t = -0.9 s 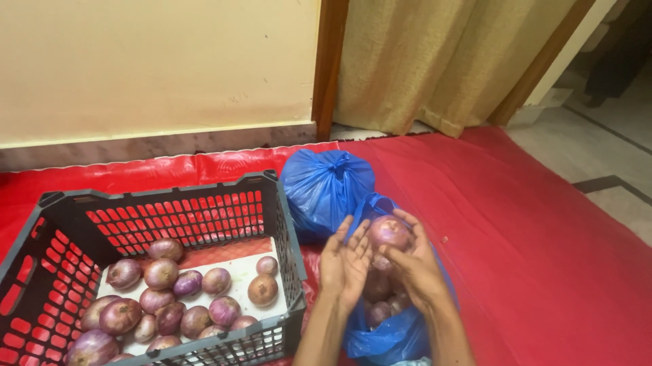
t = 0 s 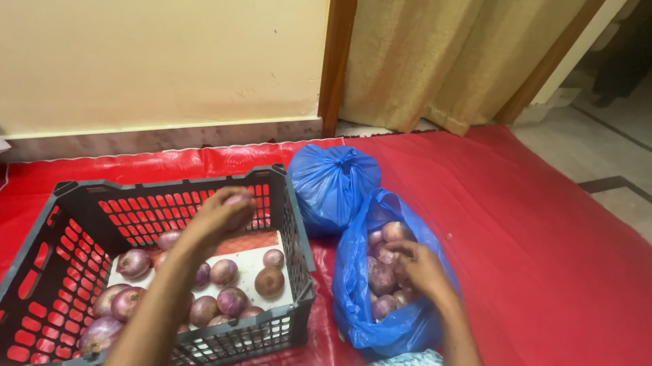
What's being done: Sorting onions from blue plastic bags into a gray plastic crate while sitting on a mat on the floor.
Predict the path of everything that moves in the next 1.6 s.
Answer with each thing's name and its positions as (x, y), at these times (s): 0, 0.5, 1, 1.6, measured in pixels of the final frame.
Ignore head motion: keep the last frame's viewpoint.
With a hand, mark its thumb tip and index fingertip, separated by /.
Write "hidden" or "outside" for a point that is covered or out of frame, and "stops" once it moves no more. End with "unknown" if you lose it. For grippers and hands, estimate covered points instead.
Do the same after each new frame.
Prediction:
large purple onion: (237, 208) (211, 259) (202, 289) (202, 289)
left hand: (247, 198)/(248, 192) (220, 255)/(216, 244) (227, 227)/(226, 217) (388, 301)/(364, 264)
right hand: (397, 259)/(387, 250) (382, 266)/(378, 254) (389, 230)/(395, 220) (386, 239)/(397, 221)

